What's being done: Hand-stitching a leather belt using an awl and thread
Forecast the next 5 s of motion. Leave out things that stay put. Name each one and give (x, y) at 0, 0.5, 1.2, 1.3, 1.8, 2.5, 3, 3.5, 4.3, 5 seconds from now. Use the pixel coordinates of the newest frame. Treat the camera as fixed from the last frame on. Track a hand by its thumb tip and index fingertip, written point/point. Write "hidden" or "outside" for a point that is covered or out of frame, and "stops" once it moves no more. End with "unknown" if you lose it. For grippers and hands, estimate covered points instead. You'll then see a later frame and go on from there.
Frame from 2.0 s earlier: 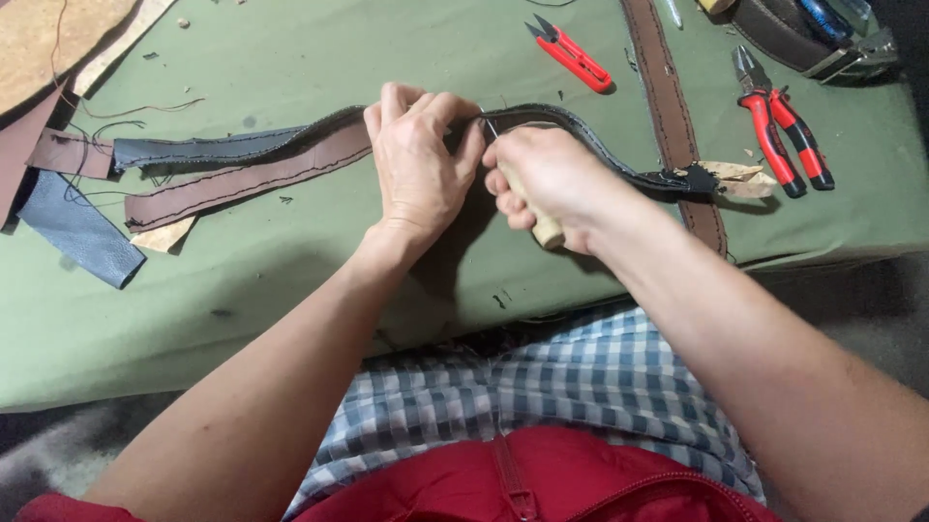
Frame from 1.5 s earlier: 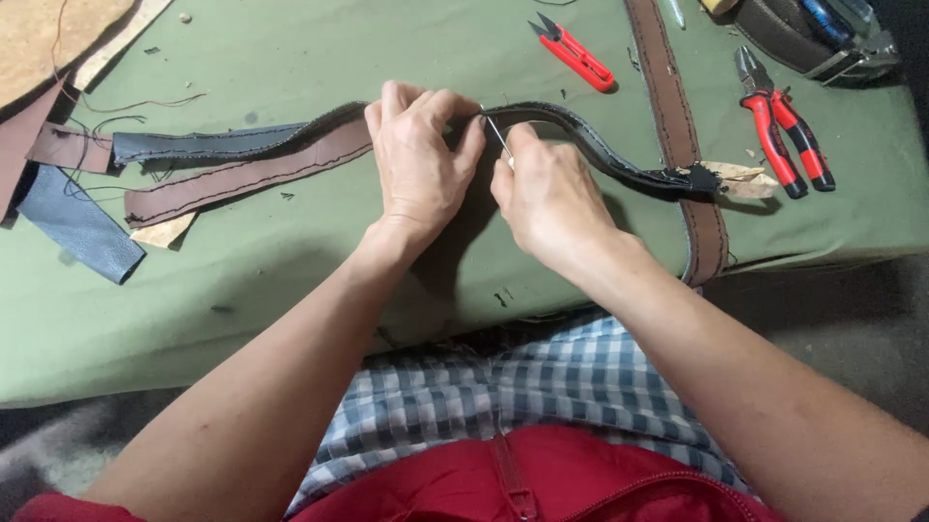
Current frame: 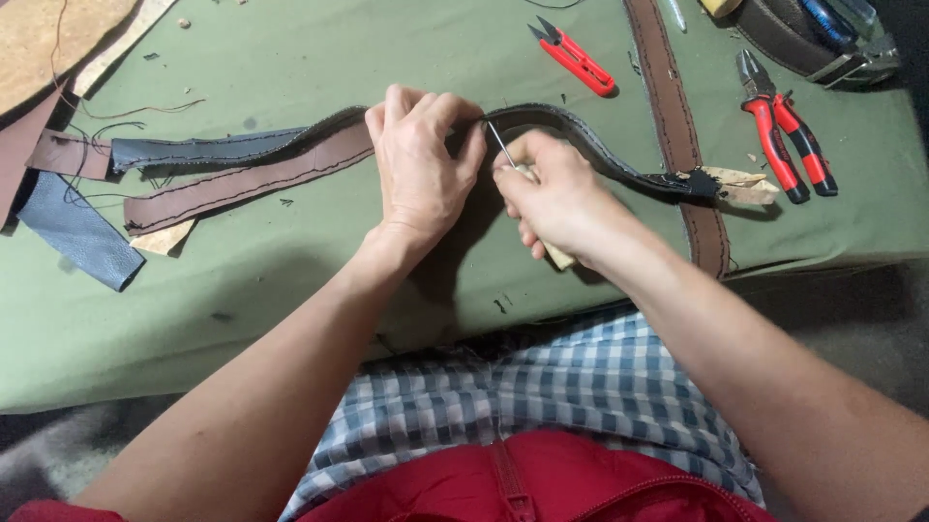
dark leather belt with buckle: (436, 110) (455, 103) (440, 99) (439, 97) (428, 65) (428, 44) stops
wooden-handled awl: (530, 191) (539, 179) (536, 162) (540, 159) (546, 144) (540, 137) (531, 136) (533, 141) (541, 145) (543, 137)
left hand: (478, 124)/(476, 124) (478, 106)/(478, 117) (462, 76)/(491, 110) (483, 87)/(490, 106) (483, 74)/(485, 86) (487, 53)/(491, 71) (475, 53)/(475, 59) (476, 56)/(467, 56) (471, 58)/(467, 72) (465, 39)/(479, 80)
right hand: (504, 174)/(496, 175) (527, 170)/(515, 90) (532, 156)/(531, 86) (532, 153)/(536, 83) (528, 129)/(530, 112) (526, 116)/(508, 114) (519, 118)/(493, 97) (516, 123)/(484, 73) (536, 126)/(506, 83) (530, 117)/(506, 76)

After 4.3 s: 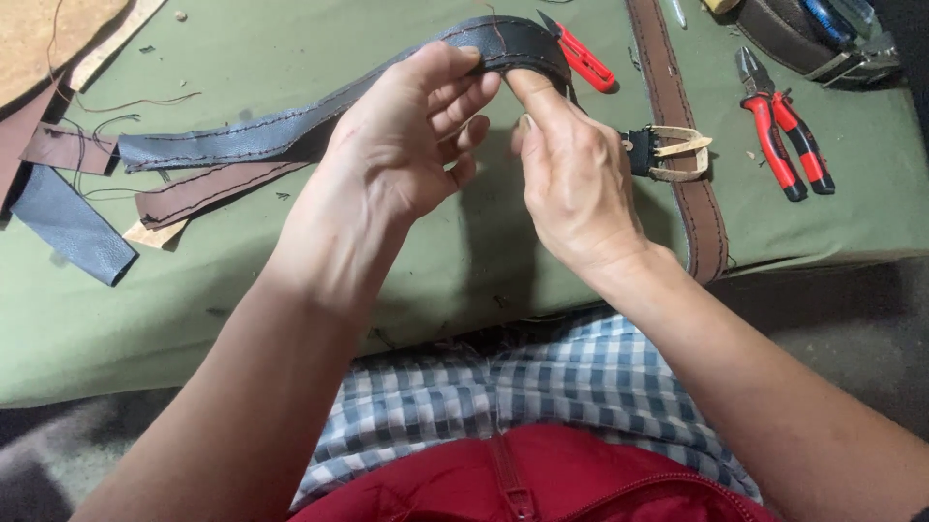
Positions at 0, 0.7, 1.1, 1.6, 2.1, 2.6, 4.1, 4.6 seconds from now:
dark leather belt with buckle: (433, 48) (433, 44) (461, 49) (464, 71) (463, 74) (457, 81) (446, 75) (449, 62)
thin brown stitching thread: (496, 29) (496, 29) (496, 29) (496, 29) (499, 38) (492, 44) (480, 44) (480, 44)
left hand: (473, 57)/(470, 71) (468, 37)/(481, 79) (454, 14)/(439, 11) (476, 43)/(472, 64) (460, 56)/(481, 48) (482, 48)/(475, 59) (474, 68)/(471, 65) (454, 62)/(456, 78)
right hand: (538, 126)/(509, 82) (533, 117)/(509, 75) (534, 115)/(502, 66) (532, 119)/(512, 80) (529, 120)/(509, 80) (521, 118)/(507, 78) (519, 127)/(514, 45) (520, 134)/(499, 59)

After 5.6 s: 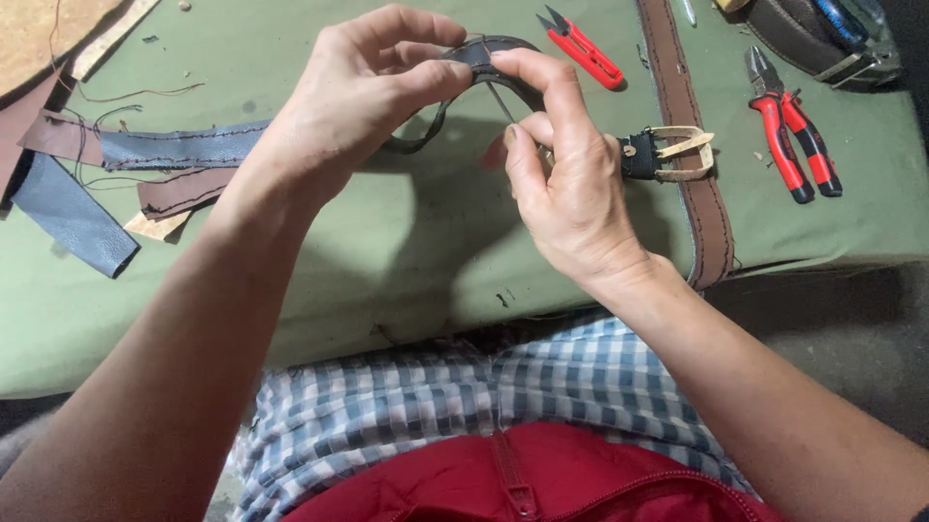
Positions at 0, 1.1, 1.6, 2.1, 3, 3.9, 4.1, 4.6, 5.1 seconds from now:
dark leather belt with buckle: (456, 61) (451, 75) (449, 86) (442, 98) (442, 108) (445, 125) (444, 119) (450, 99) (448, 93)
wooden-handled awl: (536, 154) (537, 154) (536, 154) (530, 155) (522, 170) (513, 195) (512, 174) (525, 171) (526, 176)
left hand: (465, 74)/(468, 47) (460, 83)/(467, 67) (455, 88)/(472, 72) (467, 82)/(471, 69) (463, 107)/(464, 100) (455, 119)/(454, 126) (452, 109)/(449, 109) (448, 100)/(446, 103) (444, 106)/(434, 103)
right hand: (522, 136)/(503, 60) (522, 132)/(499, 51) (523, 134)/(497, 50) (515, 133)/(488, 58) (512, 154)/(477, 92) (505, 166)/(469, 121) (505, 154)/(470, 87) (508, 149)/(517, 66) (505, 148)/(515, 75)

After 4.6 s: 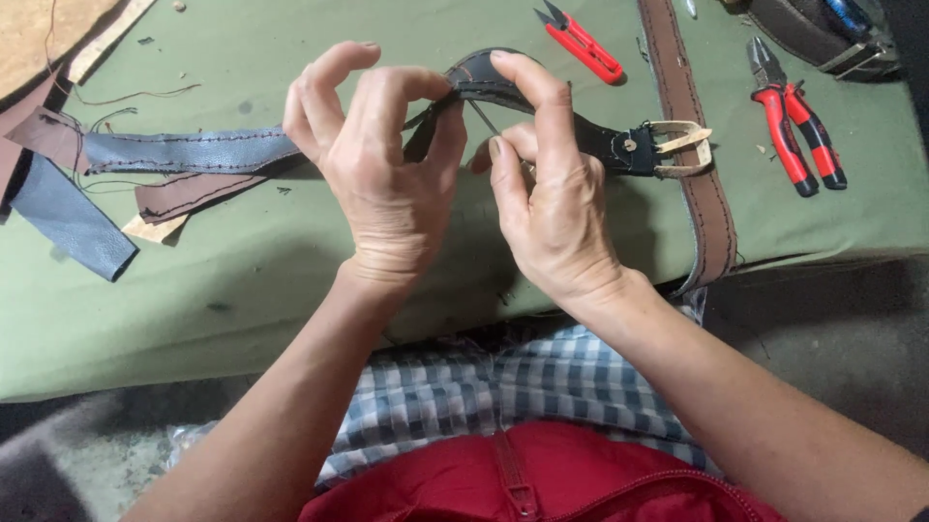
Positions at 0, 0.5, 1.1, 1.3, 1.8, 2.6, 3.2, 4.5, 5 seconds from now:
dark leather belt with buckle: (443, 96) (441, 90) (436, 80) (435, 79) (433, 77) (440, 83) (440, 90) (431, 123) (422, 127)
wooden-handled awl: (521, 168) (522, 173) (523, 174) (522, 175) (526, 174) (524, 178) (523, 178) (514, 184) (504, 190)
left hand: (441, 97)/(439, 100) (438, 103)/(427, 100) (436, 93)/(425, 104) (434, 90)/(426, 102) (434, 87)/(423, 103) (447, 95)/(446, 101) (449, 89)/(451, 86) (447, 109)/(450, 107) (440, 120)/(450, 117)
right hand: (503, 145)/(510, 61) (500, 145)/(509, 70) (501, 145)/(487, 80) (503, 146)/(485, 87) (506, 143)/(477, 96) (503, 148)/(490, 78) (501, 151)/(487, 78) (498, 161)/(467, 84) (484, 164)/(452, 106)

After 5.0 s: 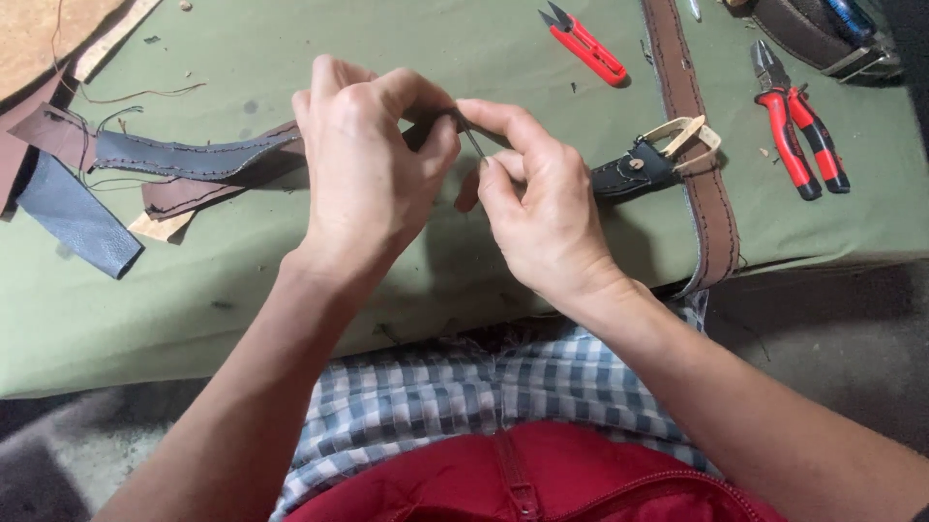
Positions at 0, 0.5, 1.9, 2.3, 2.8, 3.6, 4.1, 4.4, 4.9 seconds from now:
dark leather belt with buckle: (427, 128) (422, 152) (419, 125) (420, 121) (414, 147) (431, 171) (434, 167) (419, 180) (410, 167)
wooden-handled awl: (508, 191) (500, 197) (493, 193) (493, 189) (491, 194) (504, 241) (498, 216) (498, 215) (493, 221)
left hand: (445, 122)/(454, 119) (442, 138)/(437, 138) (420, 113)/(418, 133) (413, 109)/(417, 126) (431, 118)/(427, 126) (456, 182)/(458, 179) (446, 170)/(445, 162) (429, 208)/(411, 173) (367, 177)/(365, 170)
right hand: (489, 165)/(458, 108) (486, 176)/(451, 127) (476, 170)/(459, 105) (477, 168)/(454, 101) (475, 172)/(449, 113) (483, 183)/(470, 166) (480, 185)/(470, 152) (484, 191)/(479, 143) (470, 204)/(461, 158)

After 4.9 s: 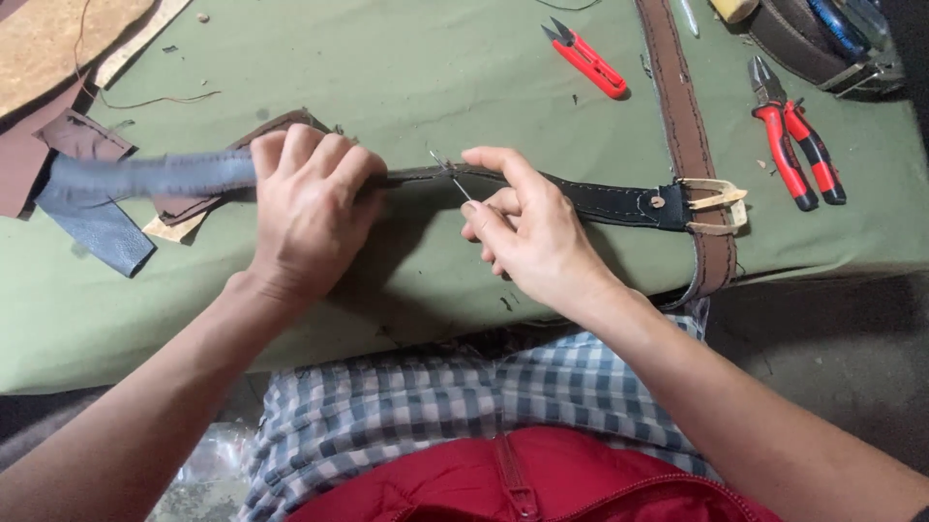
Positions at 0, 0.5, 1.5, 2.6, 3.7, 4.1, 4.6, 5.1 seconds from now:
wooden-handled awl: (493, 226) (497, 228) (488, 214) (489, 214) (490, 217) (499, 222) (505, 206) (508, 215)
thin brown stitching thread: (437, 160) (459, 151) (445, 142) (451, 148) (440, 146) (449, 142) stops
left hand: (372, 183)/(371, 176) (440, 148)/(470, 148) (430, 134)/(435, 145) (441, 143)/(447, 144) (409, 152)/(424, 157) (419, 145)/(430, 151) (420, 140)/(432, 147) (412, 144)/(427, 149)
right hand: (471, 209)/(463, 165) (469, 200)/(478, 159) (459, 207)/(467, 150) (459, 209)/(464, 160) (474, 200)/(468, 180) (481, 171)/(479, 175) (481, 156)/(483, 168) (481, 163)/(485, 174)

